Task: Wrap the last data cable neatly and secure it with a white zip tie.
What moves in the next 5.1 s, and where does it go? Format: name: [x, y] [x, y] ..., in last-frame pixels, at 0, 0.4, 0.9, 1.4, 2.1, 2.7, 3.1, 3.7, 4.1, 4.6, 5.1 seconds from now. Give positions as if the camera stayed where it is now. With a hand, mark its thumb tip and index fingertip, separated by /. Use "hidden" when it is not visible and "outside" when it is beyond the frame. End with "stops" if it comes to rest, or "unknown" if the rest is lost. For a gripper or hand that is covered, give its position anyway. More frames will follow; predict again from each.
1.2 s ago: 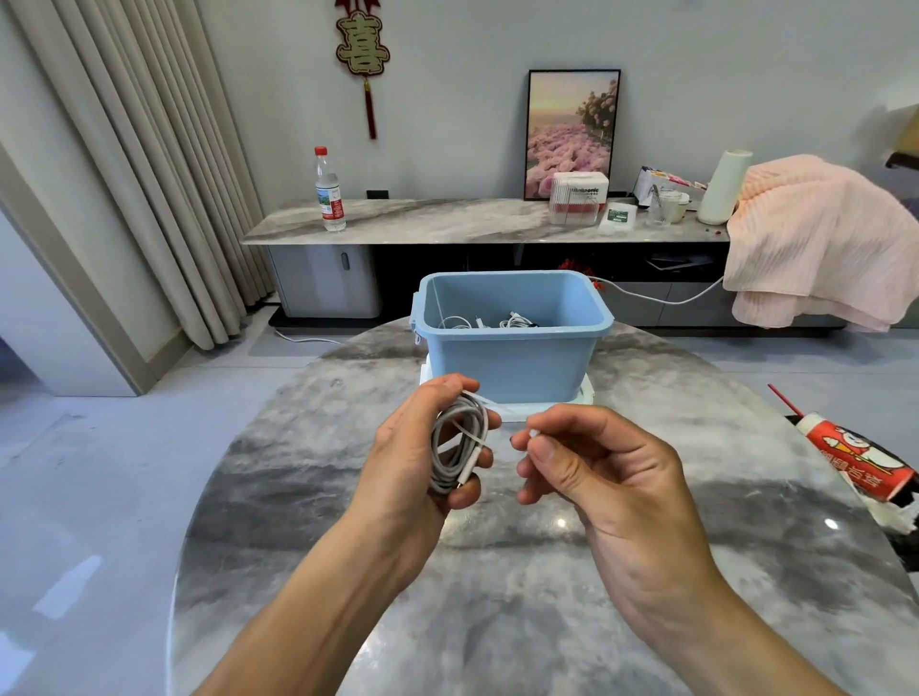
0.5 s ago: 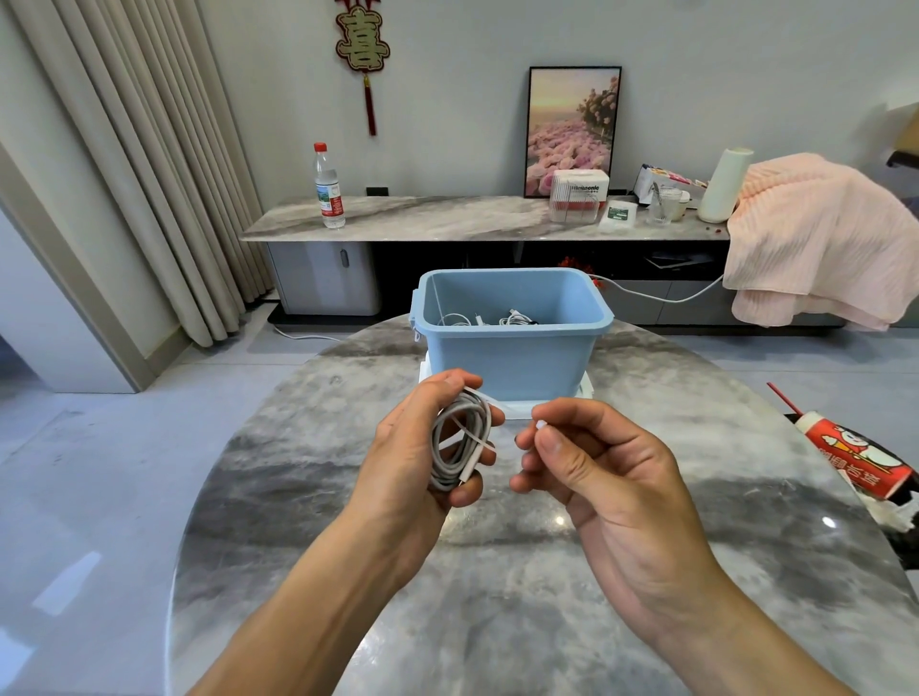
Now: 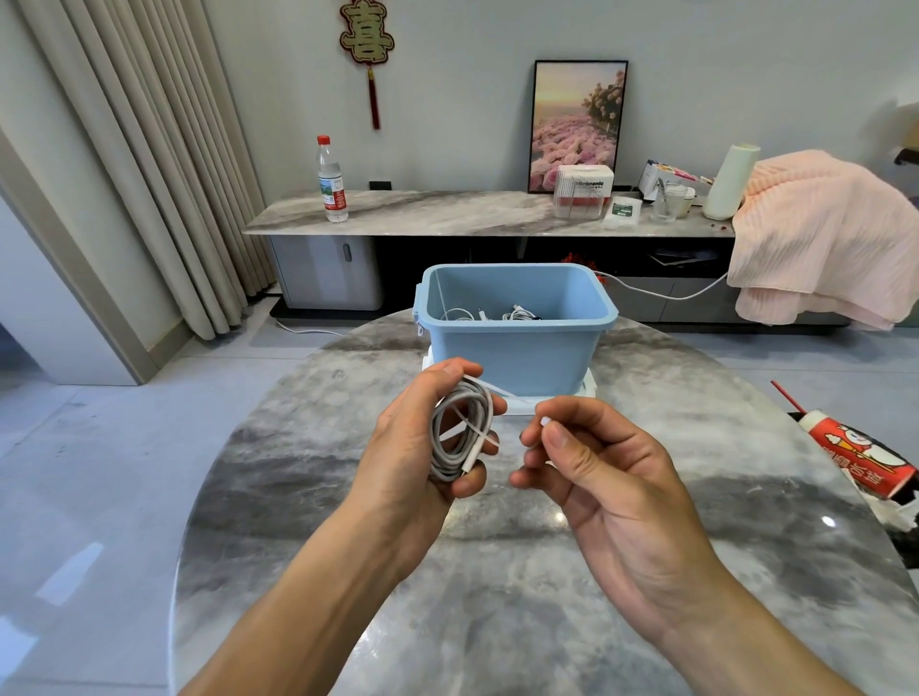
coiled gray data cable: [461, 429] [468, 435] [469, 435] [472, 439] [483, 446] [498, 463] [516, 472] [521, 481] [525, 483] [534, 491] [530, 493]
white zip tie: [520, 408] [521, 412] [522, 412] [523, 415] [527, 421] [532, 422] [564, 399] [589, 397] [585, 400] [615, 386] [606, 394]
left hand: [476, 373]/[492, 375] [476, 375]/[496, 382] [478, 379]/[497, 383] [482, 381]/[501, 384] [494, 393]/[515, 396] [518, 408]/[542, 418] [536, 409]/[571, 430] [547, 424]/[580, 443] [544, 422]/[573, 454] [557, 427]/[584, 453] [554, 430]/[586, 468]
right hand: [544, 444]/[530, 420] [544, 444]/[527, 414] [545, 447]/[528, 420] [545, 448]/[527, 420] [535, 459]/[527, 422] [542, 437]/[541, 416] [586, 402]/[589, 390] [634, 365]/[635, 374] [574, 398]/[563, 412] [605, 382]/[608, 387] [578, 403]/[578, 408]

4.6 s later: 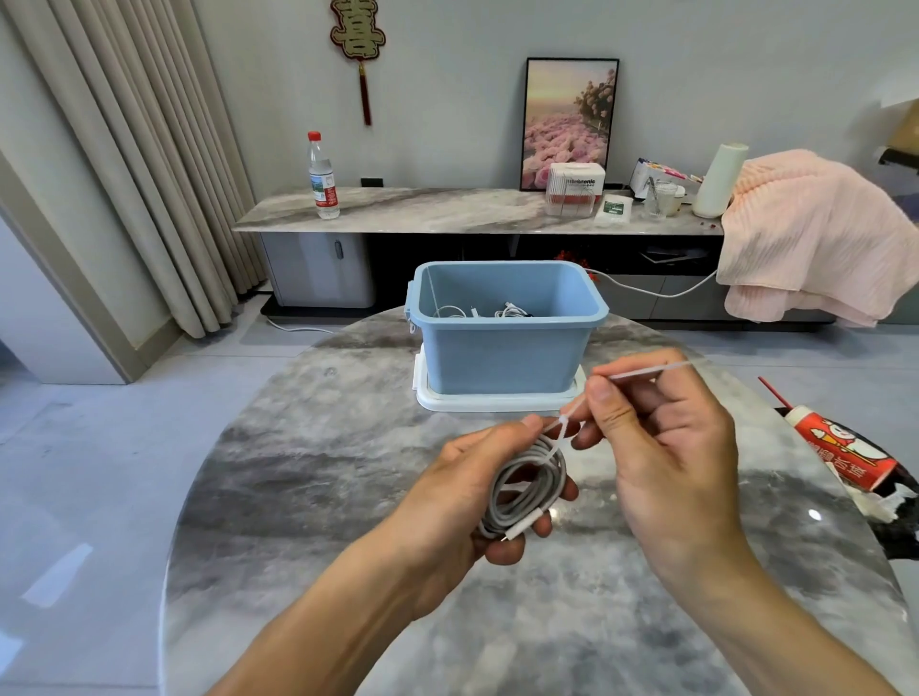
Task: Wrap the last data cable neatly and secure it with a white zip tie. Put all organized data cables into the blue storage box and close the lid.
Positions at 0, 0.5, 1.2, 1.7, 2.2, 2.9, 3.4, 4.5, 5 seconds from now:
coiled gray data cable: [524, 487] [520, 488] [534, 489] [509, 466] [512, 256] hidden hidden hidden hidden
white zip tie: [603, 382] [595, 389] [630, 378] [555, 391] [576, 244] hidden hidden hidden hidden
blue storage box: [507, 327] [507, 327] [507, 327] [507, 327] [507, 327] [509, 318] [507, 326] [537, 447] [537, 447]
white box lid with gray handle: [500, 399] [500, 399] [500, 399] [500, 399] [500, 399] [500, 399] [503, 397] [568, 357] [533, 393]
left hand: [547, 423]/[573, 448] [543, 426]/[575, 463] [561, 433]/[576, 419] [511, 392]/[541, 399] [433, 365]/[471, 391] [466, 341]/[472, 305] [473, 345]/[477, 334] [405, 392]/[422, 364] [414, 393]/[403, 415]
right hand: [594, 378]/[596, 382] [567, 399]/[567, 404] [583, 389]/[582, 403] [540, 411]/[543, 410] [541, 225]/[532, 256] [530, 416]/[523, 401] [517, 422]/[519, 403] [595, 427]/[599, 415] [568, 415]/[559, 414]

